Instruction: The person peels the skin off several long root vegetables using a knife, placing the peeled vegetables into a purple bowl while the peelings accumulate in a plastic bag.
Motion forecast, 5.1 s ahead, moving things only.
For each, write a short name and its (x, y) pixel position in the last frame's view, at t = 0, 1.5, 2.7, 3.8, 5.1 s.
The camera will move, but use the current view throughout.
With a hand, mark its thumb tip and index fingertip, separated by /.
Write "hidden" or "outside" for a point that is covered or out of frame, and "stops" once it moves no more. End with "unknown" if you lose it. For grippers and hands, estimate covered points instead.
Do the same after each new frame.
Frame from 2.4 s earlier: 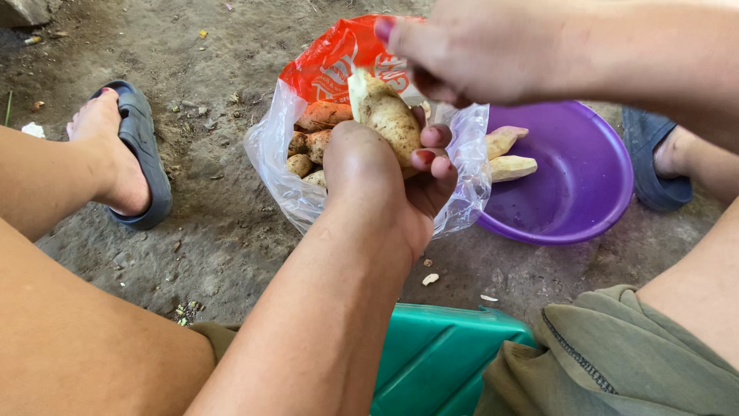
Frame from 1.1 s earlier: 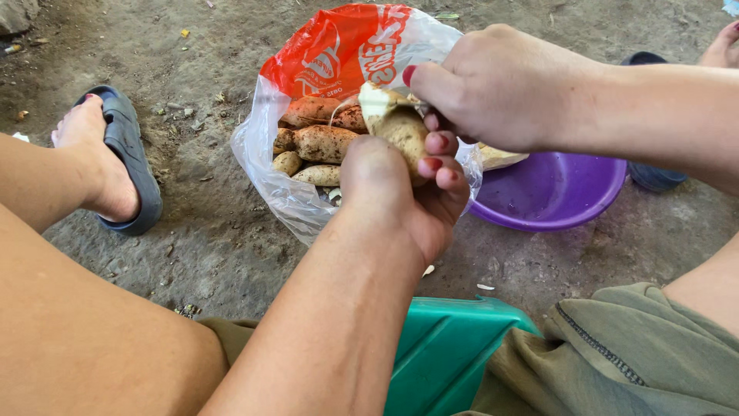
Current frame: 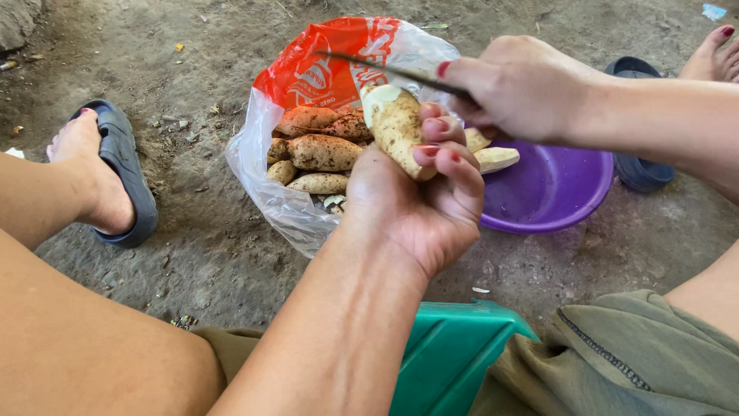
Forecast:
knife with dark handle: (445, 87) (452, 81) hidden (434, 115) (416, 111)
thick pale sweet potato: (398, 129) (402, 143) (375, 132) (360, 110) (369, 144)
left hand: (429, 123)/(425, 115) (405, 147)/(428, 139) (342, 137)/(400, 160) (279, 86)/(349, 101) (327, 124)/(385, 134)
right hand: (460, 109)/(462, 97) (471, 68)/(497, 73) (447, 102)/(466, 95) (393, 95)/(390, 145) (440, 103)/(451, 98)

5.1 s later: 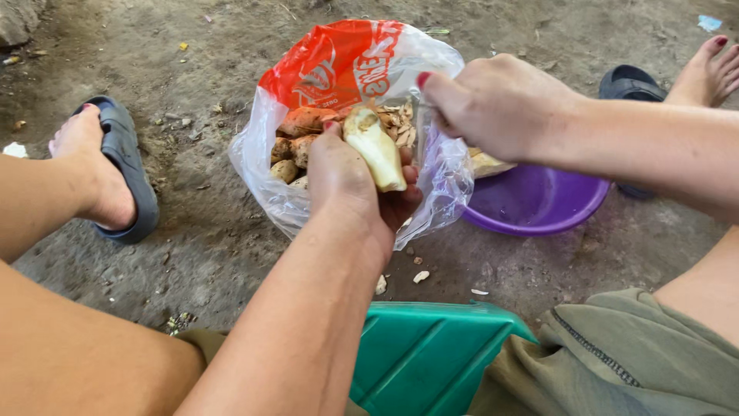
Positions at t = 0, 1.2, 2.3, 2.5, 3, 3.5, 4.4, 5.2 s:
knife with dark handle: (420, 116) (459, 97) (427, 120) (435, 115) (439, 101) (441, 113) hidden (486, 87)
thick pale sweet potato: (374, 147) (402, 137) (401, 118) (398, 132) (376, 131) (397, 124) (415, 99) (412, 127)
left hand: (335, 126)/(391, 137) (349, 123)/(411, 119) (383, 117)/(413, 109) (374, 129)/(412, 127) (367, 137)/(395, 122) (404, 132)/(412, 121) (406, 97)/(442, 79) (411, 132)/(436, 122)
right hand: (443, 109)/(454, 105) (479, 105)/(496, 92) (456, 122)/(468, 109) (451, 88)/(482, 124) (457, 116)/(469, 111) (448, 119)/(462, 107) (508, 91)/(521, 84) (504, 95)/(519, 98)

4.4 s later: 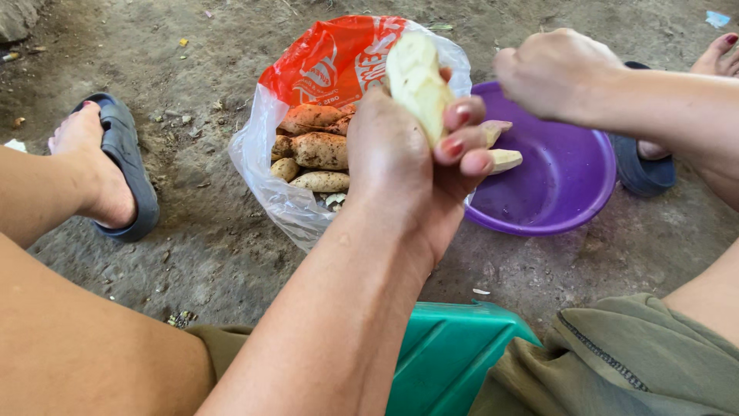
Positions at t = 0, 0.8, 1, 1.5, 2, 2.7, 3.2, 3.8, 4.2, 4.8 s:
knife with dark handle: hidden (492, 78) (451, 77) (451, 83) (446, 93) (436, 115) (481, 81) (385, 125) (431, 73) (446, 67)
thick pale sweet potato: (420, 90) (416, 120) (422, 135) (410, 128) (407, 137) (402, 138) (359, 118) (356, 122) (366, 115) (375, 112)
left hand: (410, 88)/(449, 69) (415, 125)/(441, 115) (425, 122)/(447, 115) (383, 120)/(435, 133) (369, 113)/(429, 133) (369, 134)/(422, 158) (316, 111)/(381, 118) (342, 100)/(365, 101) (318, 102)/(381, 115) (330, 108)/(392, 118)
right hand: (515, 82)/(529, 75) (511, 87)/(527, 90) (469, 94)/(474, 81) (466, 98)/(476, 94) (462, 99)/(473, 103) (447, 104)/(465, 100) (507, 97)/(524, 99) (418, 132)/(432, 119) (446, 76)/(475, 88) (461, 79)/(476, 81)

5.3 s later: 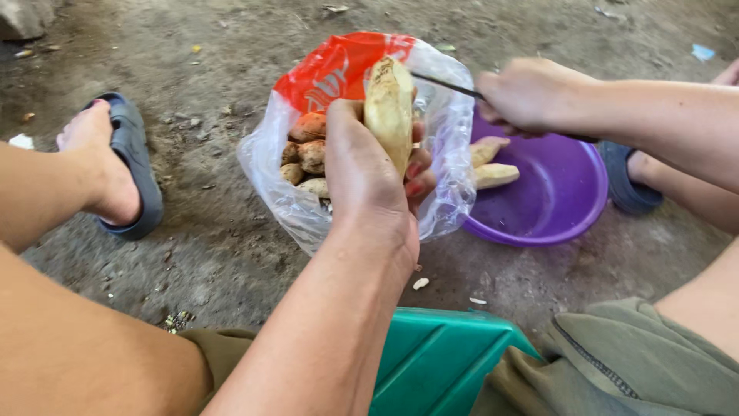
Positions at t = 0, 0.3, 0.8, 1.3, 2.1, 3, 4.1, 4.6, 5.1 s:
knife with dark handle: (479, 96) (469, 91) (451, 82) (457, 59) (378, 87) (435, 78) (426, 62) (426, 73) (441, 165)
thick pale sweet potato: (389, 113) (373, 134) (377, 107) (390, 106) (363, 115) (371, 107) (376, 119) (374, 128) (402, 164)
left hand: (357, 100)/(409, 99) (338, 112)/(389, 116) (333, 82)/(394, 103) (363, 102)/(411, 106) (336, 98)/(388, 106) (340, 94)/(385, 107) (356, 111)/(389, 107) (350, 119)/(388, 117) (389, 160)/(418, 155)
right hand: (494, 100)/(519, 132) (422, 116)/(434, 101) (471, 92)/(486, 91) (468, 73)/(479, 71) (409, 88)/(422, 85) (438, 58)/(471, 98) (432, 30)/(461, 66) (439, 69)/(464, 80) (400, 160)/(413, 186)

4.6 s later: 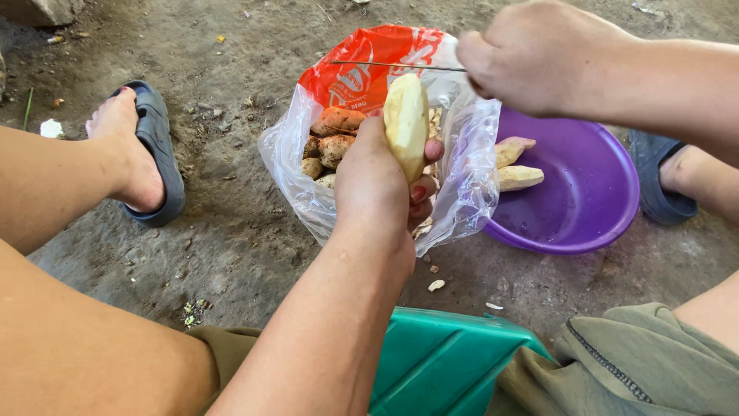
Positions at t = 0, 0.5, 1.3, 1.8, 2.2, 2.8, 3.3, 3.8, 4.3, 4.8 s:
knife with dark handle: (460, 69) (472, 167) (577, 171) (489, 182) (481, 250) (419, 199) (409, 183) (408, 181) (438, 170) (490, 70)
thick pale sweet potato: (406, 127) (427, 164) (521, 193) (508, 192) stops
tapered dirt-speckled sweet potato: (311, 168) (311, 168) (311, 168) (311, 168) (311, 168) (311, 168) (311, 168) (308, 166) (355, 163) (355, 52)
left hand: (380, 116)/(420, 116) (417, 159)/(446, 155) (450, 150)/(501, 172) (421, 180)/(432, 192) (395, 225)/(406, 230) (337, 157)/(344, 155) (341, 199)/(325, 179) (323, 192)/(315, 170) (358, 200)/(336, 193) (396, 87)/(407, 87)
right hand: (474, 65)/(499, 78) (431, 161)/(441, 187) (556, 180)/(583, 149) (495, 210)/(457, 146) (495, 260)/(431, 219) (378, 194)/(385, 187) (392, 190)/(402, 140) (386, 183)/(395, 190) (402, 167)/(416, 183) (428, 71)/(452, 109)

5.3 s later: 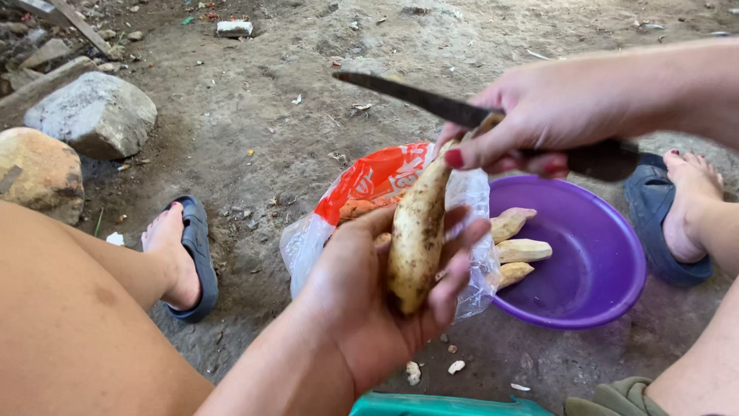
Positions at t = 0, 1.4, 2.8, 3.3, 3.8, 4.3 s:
knife with dark handle: (485, 120) (439, 192) (484, 149) (462, 196) (462, 191) (438, 214)
tapered dirt-speckled sweet potato: (418, 229) (395, 229) (396, 228) (376, 214) (384, 199) (372, 210)
left hand: (399, 206)/(461, 210) (389, 235)/(418, 244) (344, 229)/(407, 219) (339, 202)/(363, 194) (344, 188)/(369, 181) (349, 198)/(367, 192)
right hand: (449, 165)/(467, 166) (412, 182)/(434, 200) (436, 134)/(447, 154) (425, 176)/(413, 178) (424, 182)/(459, 210) (389, 191)/(398, 222)

